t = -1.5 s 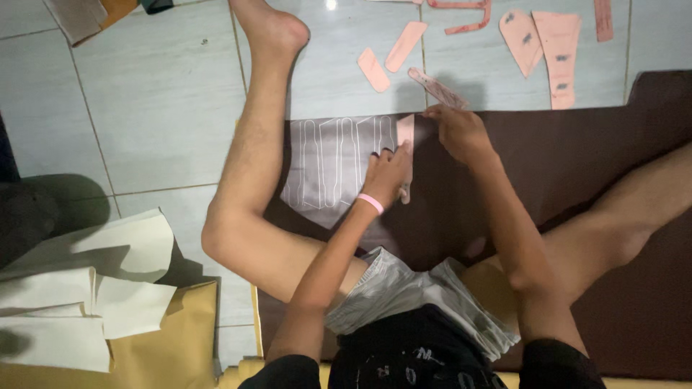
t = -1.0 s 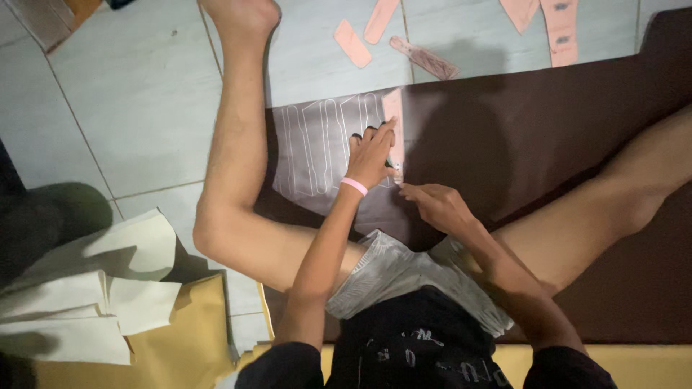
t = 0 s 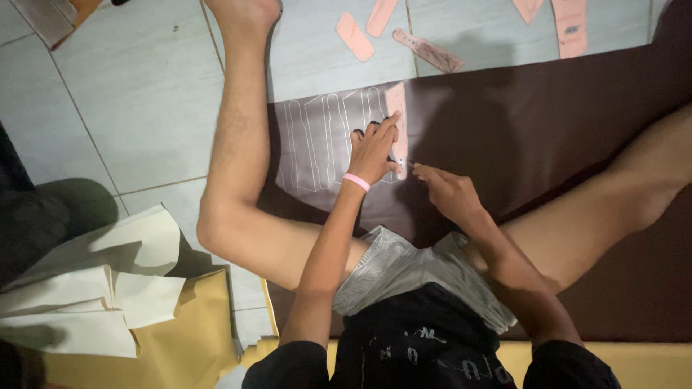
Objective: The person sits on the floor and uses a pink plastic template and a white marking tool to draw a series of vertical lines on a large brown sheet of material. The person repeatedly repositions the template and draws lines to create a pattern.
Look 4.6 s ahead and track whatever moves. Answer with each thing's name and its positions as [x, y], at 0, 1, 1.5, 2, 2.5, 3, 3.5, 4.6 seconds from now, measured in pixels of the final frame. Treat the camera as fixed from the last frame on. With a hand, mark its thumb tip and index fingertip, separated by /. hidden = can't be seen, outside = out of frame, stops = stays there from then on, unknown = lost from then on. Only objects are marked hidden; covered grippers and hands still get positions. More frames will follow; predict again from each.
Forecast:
pink strap-shaped template: [398, 129] [401, 110] [414, 131] [427, 151] [439, 171] [436, 190] [433, 176] [430, 166]
thin white marking pen: [414, 166] hidden hidden hidden hidden hidden [499, 191] [499, 184]
left hand: [399, 174]/[394, 142] [405, 152]/[409, 110] outside outside [262, 15]/[280, 2] [426, 194]/[422, 166] [416, 181]/[407, 151] [427, 204]/[424, 162]
right hand: [430, 178]/[420, 171] [555, 65]/[574, 28] outside outside [576, 132]/[620, 104] [444, 216]/[452, 179] [439, 208]/[443, 170] [435, 201]/[441, 162]

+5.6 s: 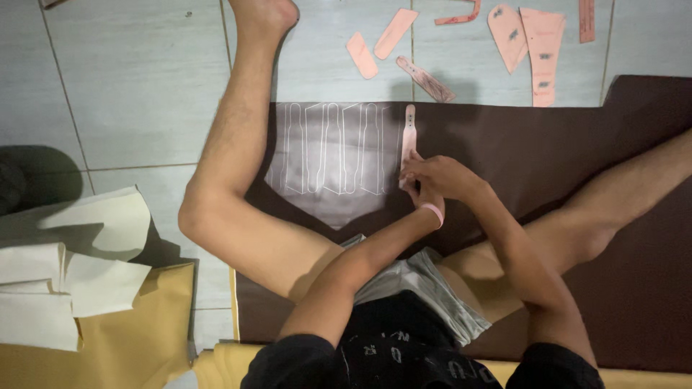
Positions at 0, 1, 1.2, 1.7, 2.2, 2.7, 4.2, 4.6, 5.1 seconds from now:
pink strap-shaped template: [409, 146] [409, 146] [410, 155] [405, 151] [407, 151] [410, 153] [429, 155] [496, 167] [496, 167]
thin white marking pen: [407, 170] [420, 109] [422, 122] [406, 195] [421, 135] [423, 133] hidden hidden hidden
left hand: [406, 183]/[414, 160] [417, 169]/[418, 155] [402, 166]/[408, 151] [396, 186]/[403, 153] [399, 181]/[404, 158] [402, 181]/[414, 159] [426, 158]/[434, 155] [455, 217]/[451, 195] [455, 217]/[453, 194]
right hand: [416, 181]/[402, 175] [439, 117]/[423, 110] [438, 134]/[424, 121] [424, 208]/[412, 197] [434, 140]/[426, 136] [434, 135]/[427, 133] unknown

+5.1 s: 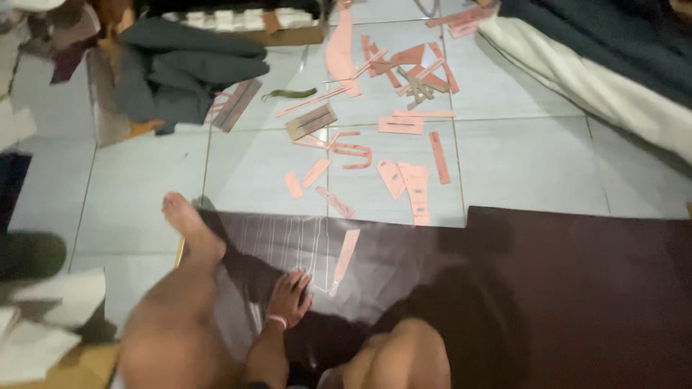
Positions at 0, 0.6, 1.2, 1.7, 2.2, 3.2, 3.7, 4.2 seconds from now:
pink strap-shaped template: [345, 259] [345, 259] [324, 244] [329, 250] [331, 253] [327, 252] [328, 252] [350, 260]
thin white marking pen: hidden hidden hidden hidden [372, 275] [369, 274] [369, 275] [321, 277]
left hand: [312, 296]/[309, 276] [318, 286]/[315, 266] [325, 275]/[325, 253] [310, 264]/[306, 251] [320, 285]/[318, 249] [320, 289]/[319, 250] [320, 288]/[320, 253] [358, 305]/[357, 291]
right hand: [462, 362]/[475, 358] outside outside [345, 284]/[354, 261] [324, 290]/[335, 260] [322, 290]/[334, 261] [324, 289]/[335, 260] [327, 282]/[322, 278]

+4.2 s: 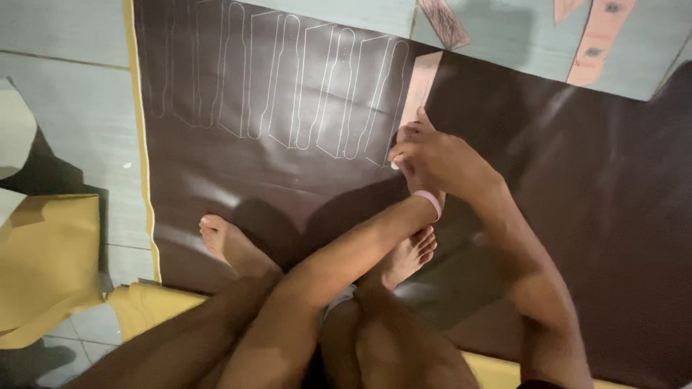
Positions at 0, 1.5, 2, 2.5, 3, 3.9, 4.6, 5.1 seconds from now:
pink strap-shaped template: [415, 103] [410, 108] [407, 108] [407, 111] [407, 108] [426, 128] [424, 118] [424, 115]
thin white marking pen: [397, 158] [451, 54] [392, 178] [401, 165] [407, 152] hidden hidden hidden
left hand: [417, 171]/[418, 151] [385, 152]/[410, 107] [388, 164]/[405, 116] [387, 167]/[404, 118] [388, 163]/[410, 124] [413, 150]/[420, 121] [403, 167]/[424, 106] [405, 164]/[423, 102]
right hand: [406, 169]/[398, 160] [471, 59]/[460, 57] [412, 199]/[398, 185] [422, 183]/[411, 169] [429, 171]/[418, 158] [421, 183]/[443, 148] [415, 167]/[434, 130] [415, 164]/[435, 125]

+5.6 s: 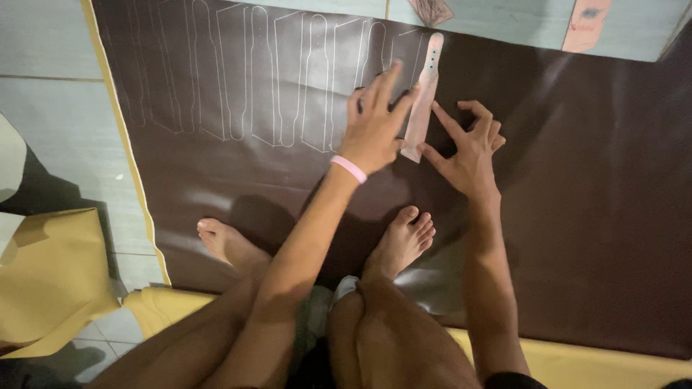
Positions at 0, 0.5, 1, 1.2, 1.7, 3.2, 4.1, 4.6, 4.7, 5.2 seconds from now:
pink strap-shaped template: [423, 99] [426, 97] [425, 99] [429, 88] [426, 99] [423, 95] [426, 117] [456, 101] [445, 94] [442, 91]
thin white marking pen: hidden [411, 147] [442, 72] [448, 39] [430, 143] [441, 57] [565, 154] [520, 159] [519, 152] [518, 148]
left hand: [403, 140]/[417, 90] [410, 143]/[432, 109] [421, 141]/[441, 111] [444, 113]/[443, 79] [400, 123]/[423, 78] [406, 120]/[433, 102] [425, 127]/[436, 118] [427, 136]/[429, 90] [422, 143]/[426, 81] [421, 149]/[434, 83]
right hand: [422, 148]/[439, 109] [430, 157]/[418, 149] [448, 99]/[439, 96] [473, 45]/[459, 44] [450, 163]/[436, 143] [459, 66]/[452, 60] [563, 151]/[549, 144] [431, 165]/[463, 117] [427, 160]/[454, 113] [423, 159]/[450, 110]

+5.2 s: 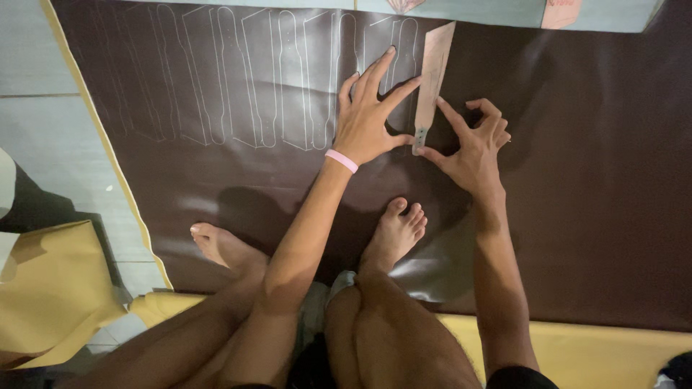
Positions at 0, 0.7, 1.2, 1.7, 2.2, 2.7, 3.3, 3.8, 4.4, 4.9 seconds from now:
pink strap-shaped template: [430, 86] [430, 86] [429, 86] [431, 91] [429, 83] [423, 83] [425, 85] [424, 84] [390, 70] [437, 115]
thin white marking pen: [509, 139] [451, 144] [412, 147] [438, 38] [479, 29] [423, 162] [426, 149] [428, 139] [489, 136] [510, 170]
left hand: [413, 146]/[421, 79] [425, 131]/[431, 98] [420, 149]/[433, 120] [411, 140]/[439, 109] [436, 115]/[435, 98] [409, 137]/[420, 88] [410, 140]/[420, 91] [410, 141]/[428, 95] [386, 100]/[383, 81] [413, 136]/[422, 114]
right hand: [415, 155]/[439, 105] [483, 102]/[495, 80] [428, 160]/[412, 151] [476, 48]/[452, 46] [514, 34]/[489, 32] [441, 180]/[427, 168] [447, 167]/[435, 154] [449, 154]/[437, 142] [517, 155]/[508, 151] [437, 177]/[454, 142]

